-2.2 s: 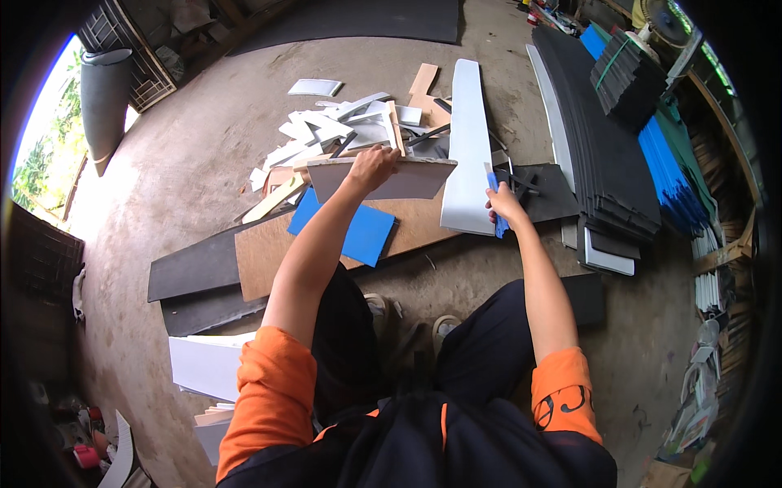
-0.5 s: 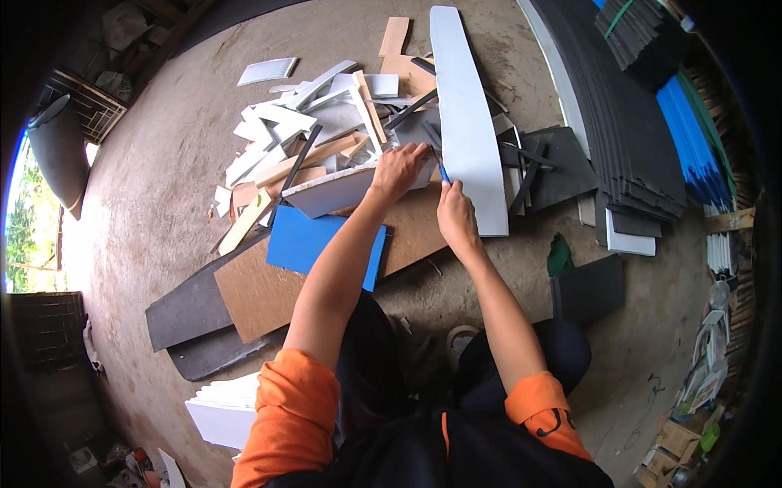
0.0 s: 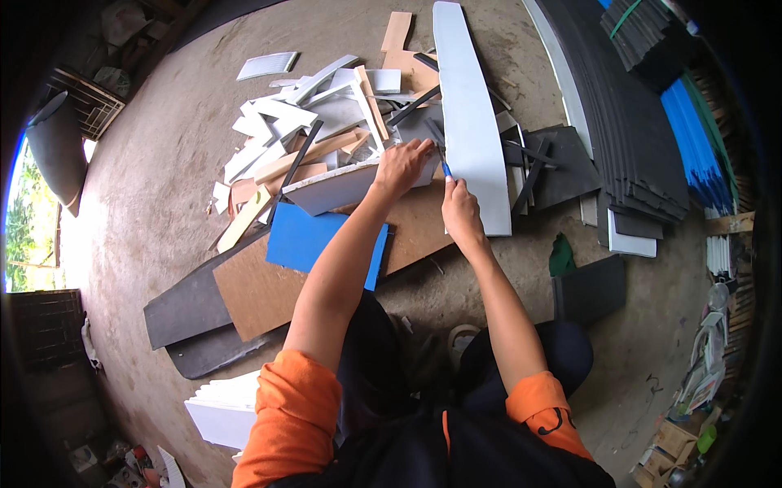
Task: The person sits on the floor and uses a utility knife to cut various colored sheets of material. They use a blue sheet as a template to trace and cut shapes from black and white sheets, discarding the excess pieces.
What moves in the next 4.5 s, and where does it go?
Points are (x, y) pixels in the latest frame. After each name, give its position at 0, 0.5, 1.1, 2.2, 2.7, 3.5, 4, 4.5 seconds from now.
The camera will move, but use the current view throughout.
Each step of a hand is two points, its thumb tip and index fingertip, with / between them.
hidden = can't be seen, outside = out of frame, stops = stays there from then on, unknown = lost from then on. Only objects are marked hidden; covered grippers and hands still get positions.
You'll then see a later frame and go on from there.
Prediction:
blue utility knife: (447, 171) (446, 171) (446, 170) (453, 215) (491, 169) (477, 167) (454, 171) (424, 177)
white rectangular sheet: (354, 184) (355, 185) (356, 187) (355, 177) (376, 177) (434, 198) (419, 201) (379, 203)
blue rectangular template sheet: (324, 245) (324, 245) (324, 245) (324, 245) (324, 245) (326, 238) (320, 238) (285, 205)
left hand: (428, 156)/(428, 147) (427, 156)/(426, 147) (428, 160)/(429, 151) (419, 146)/(410, 137) (268, 117)/(286, 119) (365, 256)/(337, 274) (330, 257)/(332, 267) (258, 224)/(260, 234)
right hand: (450, 179)/(454, 192) (449, 180)/(452, 193) (447, 174)/(450, 186) (457, 207)/(450, 223) (459, 182)/(470, 171) (461, 188)/(473, 183) (439, 188)/(449, 184) (411, 195)/(417, 195)

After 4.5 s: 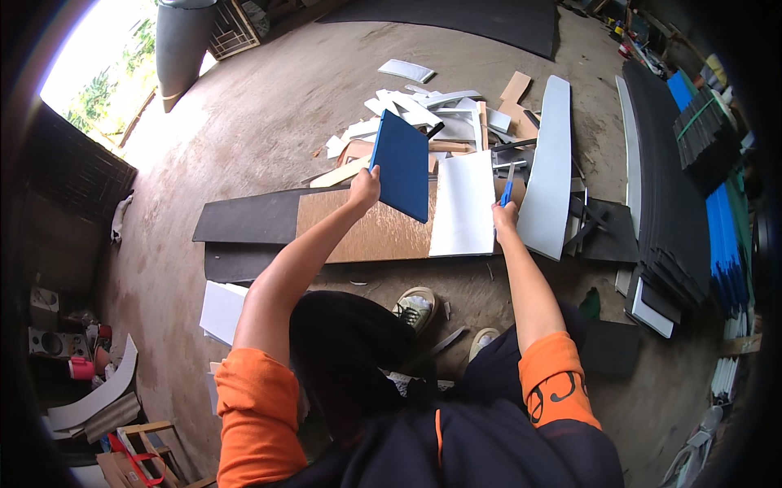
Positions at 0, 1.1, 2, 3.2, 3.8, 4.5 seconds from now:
blue utility knife: (506, 194) (489, 202) (494, 207) stops
blue rectangular template sheet: (402, 166) (447, 214) stops
left hand: (377, 168)/(369, 180) (420, 236)/(410, 221) (423, 230)/(417, 217) stops
right hand: (490, 207)/(495, 209) (489, 225)/(499, 216) (472, 238)/(477, 226) (478, 241)/(480, 234) (473, 238)/(478, 229) (471, 235)/(478, 224)

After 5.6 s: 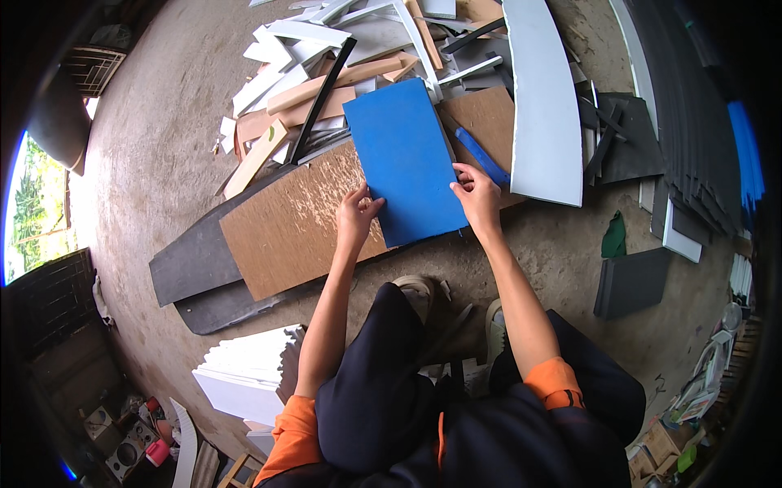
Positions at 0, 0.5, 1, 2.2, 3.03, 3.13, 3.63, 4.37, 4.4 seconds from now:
blue utility knife: (479, 154) (479, 154) (479, 145) (431, 90) (483, 257) (486, 248) (431, 87) (479, 254) (480, 257)
left hand: (382, 200)/(366, 180) (389, 205)/(365, 172) (400, 194)/(365, 144) (432, 188)/(417, 119) (432, 181)/(414, 113) (435, 181)/(414, 112) (437, 196)/(413, 119) stops
right hand: (453, 185)/(457, 165) (458, 188)/(460, 173) (476, 159)/(481, 143) (436, 98)/(447, 102) (483, 257)/(489, 260) (486, 251)/(493, 252) (431, 96)/(441, 94) (476, 238)/(480, 234) (477, 240)/(480, 237)

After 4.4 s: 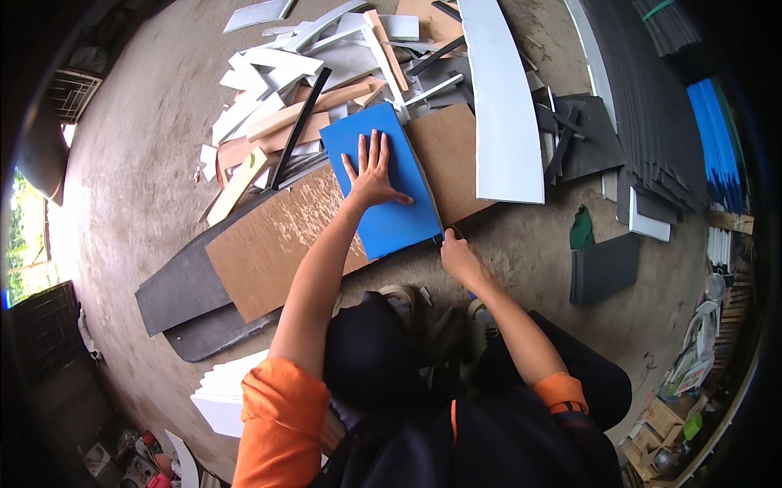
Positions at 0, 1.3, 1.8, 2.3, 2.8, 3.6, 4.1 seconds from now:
blue utility knife: (453, 257) (447, 225) (462, 234) (400, 120) (452, 241) (416, 122) (420, 146)
right hand: (449, 243)/(452, 240) (438, 210)/(440, 206) (449, 210)/(456, 214) (397, 115)/(402, 112) (445, 224)/(445, 222) (410, 119)/(417, 118) (407, 134)/(410, 137)

